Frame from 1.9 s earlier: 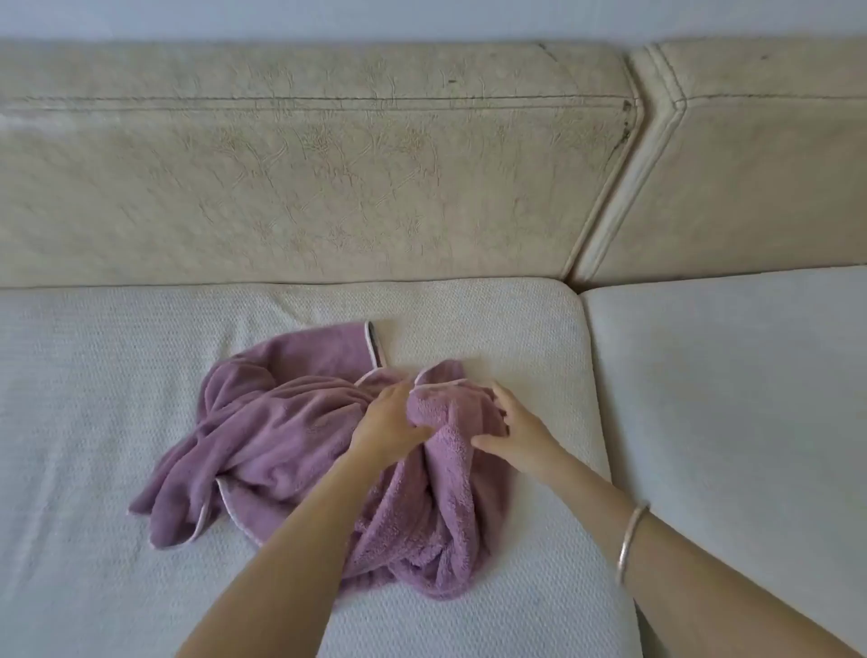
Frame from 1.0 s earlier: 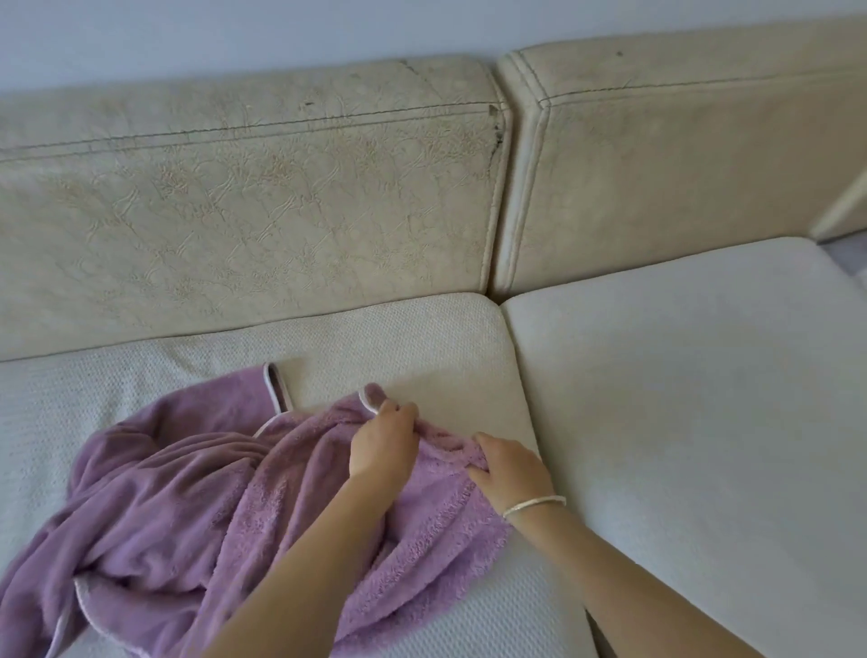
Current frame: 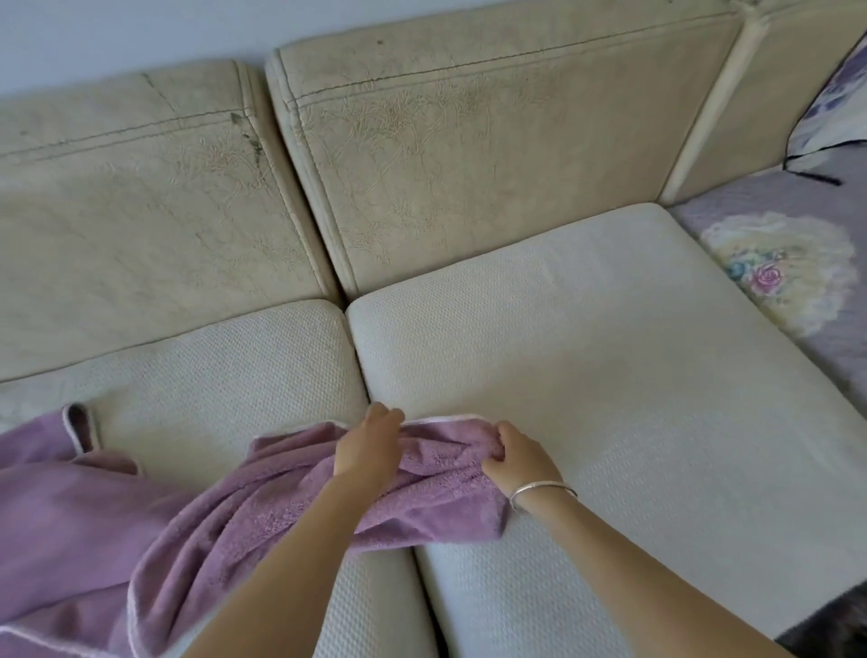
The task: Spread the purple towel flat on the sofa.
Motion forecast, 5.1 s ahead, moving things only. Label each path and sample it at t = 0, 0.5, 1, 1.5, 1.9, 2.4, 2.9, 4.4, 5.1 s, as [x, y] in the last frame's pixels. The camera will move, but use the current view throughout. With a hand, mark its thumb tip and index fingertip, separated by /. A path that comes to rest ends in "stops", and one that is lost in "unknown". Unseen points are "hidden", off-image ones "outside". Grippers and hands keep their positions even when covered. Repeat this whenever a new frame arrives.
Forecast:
purple towel: [217, 522] [162, 555] [166, 548] [322, 438] [419, 388] [369, 411] [376, 394] [484, 334] [421, 352]
left hand: [390, 436]/[398, 420] [263, 454]/[266, 439] [277, 422]/[278, 425] [453, 294]/[464, 285] [526, 289]/[530, 259] [422, 328]/[418, 317] [435, 291]/[434, 293] [595, 361]/[568, 360] [522, 377]/[508, 371]
right hand: [485, 455]/[487, 447] [343, 444]/[327, 422] [331, 421]/[345, 421] [509, 296]/[515, 310] [585, 287]/[592, 285] [480, 297]/[459, 286] [498, 273]/[495, 272] [601, 332]/[599, 335] [536, 341]/[518, 333]

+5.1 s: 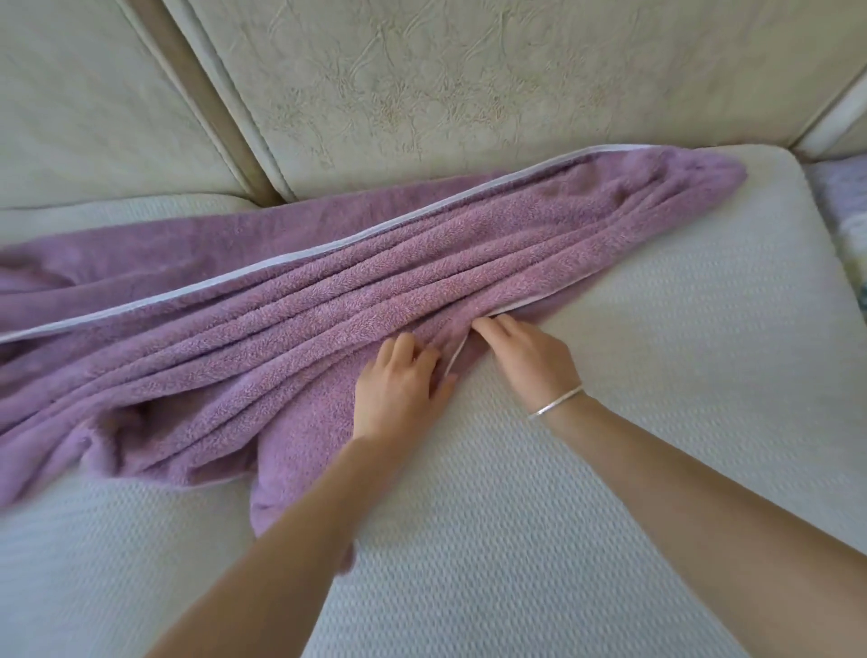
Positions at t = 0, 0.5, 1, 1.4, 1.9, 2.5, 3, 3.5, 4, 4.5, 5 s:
purple towel: [305, 312] [303, 332] [403, 358] [527, 404] [537, 409] [525, 417] [521, 424] [511, 437] [577, 469] [631, 506] [682, 494]
left hand: [448, 384]/[432, 369] [464, 417]/[461, 413] [558, 466]/[558, 455] [833, 537]/[811, 529] [794, 622]/[772, 595] [693, 636]/[700, 607] [651, 650]/[638, 604] outside outside outside outside
right hand: [490, 335]/[473, 314] [539, 399]/[527, 375] [653, 438]/[652, 446] [861, 448]/[816, 424] [828, 584]/[819, 582] [798, 624]/[796, 634] [746, 604]/[760, 603] [776, 623]/[781, 639] outside outside outside

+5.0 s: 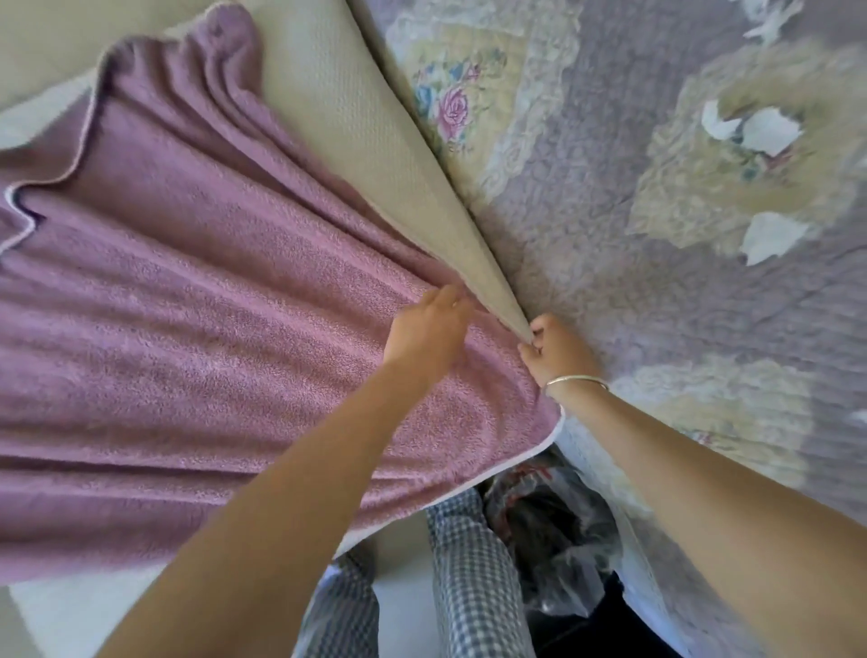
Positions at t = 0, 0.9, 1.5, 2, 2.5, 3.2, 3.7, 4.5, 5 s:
purple towel: [203, 326] [257, 262] [278, 241] [246, 180] [261, 166] [266, 128] [270, 160] [231, 111] [186, 124]
left hand: [450, 318]/[459, 304] [445, 226]/[471, 213] [349, 125]/[359, 122] [400, 110]/[410, 97] [311, 24]/[319, 33] outside [323, 37]/outside [196, 21]/[205, 32] [263, 22]/[262, 19]
right hand: [519, 340]/[530, 326] [497, 270]/[506, 278] [434, 170]/[433, 179] [441, 164]/[444, 178] [339, 49]/[356, 71] [374, 13]/outside [359, 48]/[355, 13] outside outside

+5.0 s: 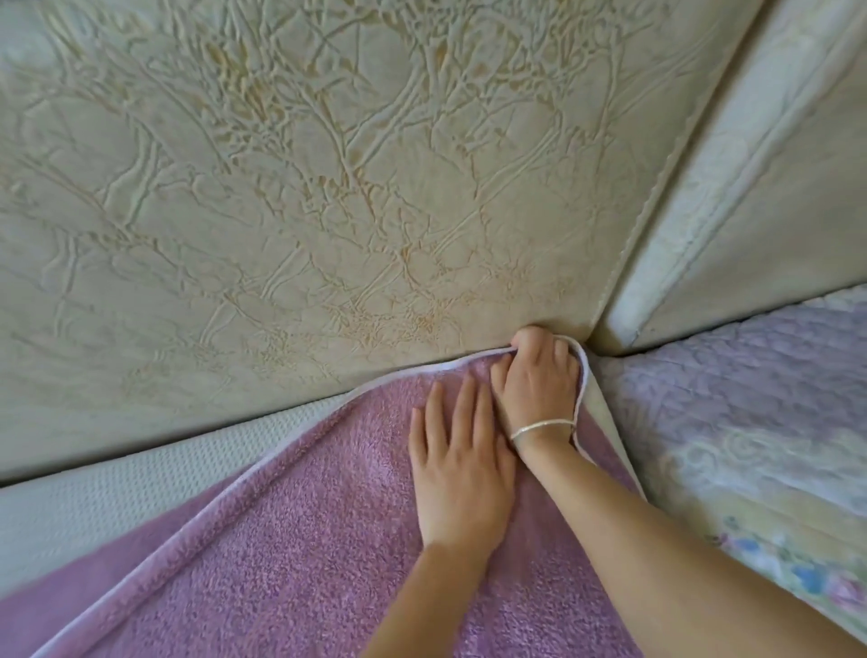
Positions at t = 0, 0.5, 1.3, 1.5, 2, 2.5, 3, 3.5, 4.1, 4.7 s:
purple towel: [352, 549] [367, 549] [427, 578] [428, 607] [461, 615] [404, 655] outside outside outside outside
left hand: [497, 432]/[484, 398] [495, 434]/[476, 392] [490, 396]/[463, 378] [485, 390]/[460, 370] [582, 461]/[584, 403] [695, 649]/[721, 623] outside outside outside unknown
right hand: [511, 365]/[513, 363] [553, 363]/[550, 344] [555, 362]/[552, 346] [564, 419]/[588, 374] [597, 474]/[606, 425] outside outside outside outside outside

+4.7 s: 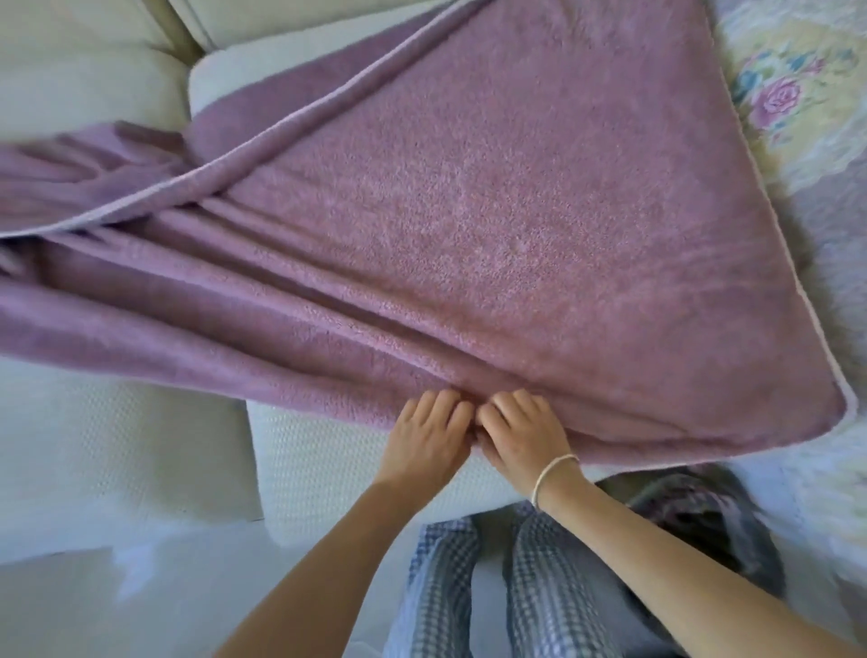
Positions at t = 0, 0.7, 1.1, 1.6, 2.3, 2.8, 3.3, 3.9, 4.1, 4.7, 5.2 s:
purple towel: [433, 231] [424, 245] [407, 235] [405, 262] [288, 276] [297, 270] [309, 268] [260, 279] [230, 286] [154, 308] [122, 301]
left hand: [472, 434]/[465, 422] [441, 425]/[439, 403] [439, 430]/[431, 398] [399, 509]/[399, 520] [251, 474]/[246, 463] [265, 452]/[260, 418] [236, 434]/[231, 422] [205, 500]/[195, 479] [189, 472]/[185, 444] [124, 511]/[99, 508] outside
right hand: [489, 453]/[494, 433] [499, 424]/[491, 400] [503, 427]/[499, 424] [452, 488]/[446, 460] [348, 492]/[331, 473] [314, 425]/[323, 414] [299, 456]/[321, 476] [272, 484]/[255, 462] [229, 469]/[244, 461] [158, 496]/[157, 474] [131, 493]/[139, 500]

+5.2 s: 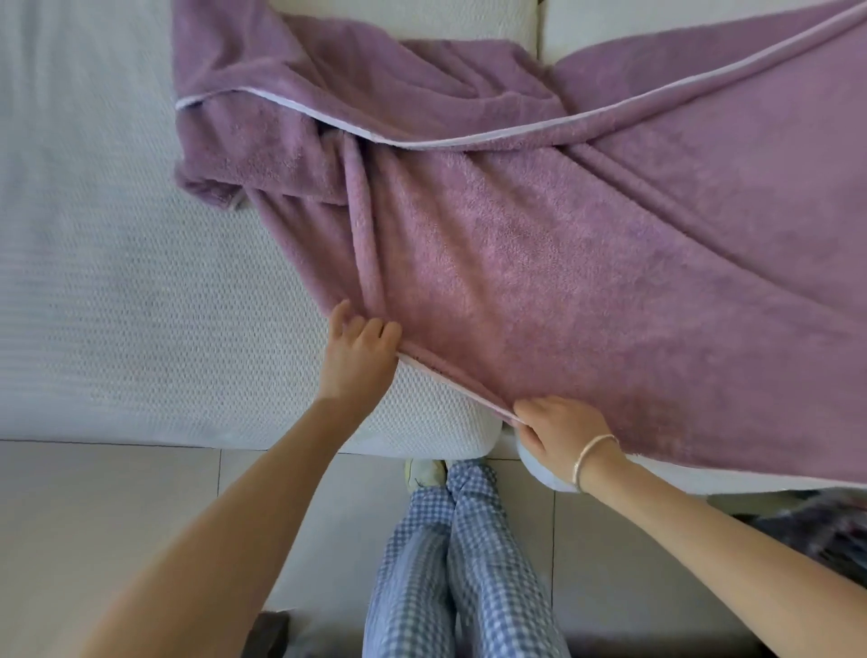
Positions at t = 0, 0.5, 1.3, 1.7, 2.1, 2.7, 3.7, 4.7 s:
purple towel: [569, 231] [527, 221] [415, 198] [427, 202] [404, 207] [396, 223] [304, 236] [209, 193]
left hand: [360, 356]/[375, 355] [390, 354]/[361, 347] [225, 314]/[245, 297] [206, 257]/[225, 232] [175, 268]/[175, 264] [114, 335]/[116, 317] outside/[20, 374] outside
right hand: [511, 412]/[516, 420] [407, 361]/[409, 342] [314, 376]/[293, 346] [328, 349]/[326, 316] [313, 327]/[301, 302] [334, 373]/[314, 339] [242, 445]/[240, 431] [78, 248]/[62, 233]

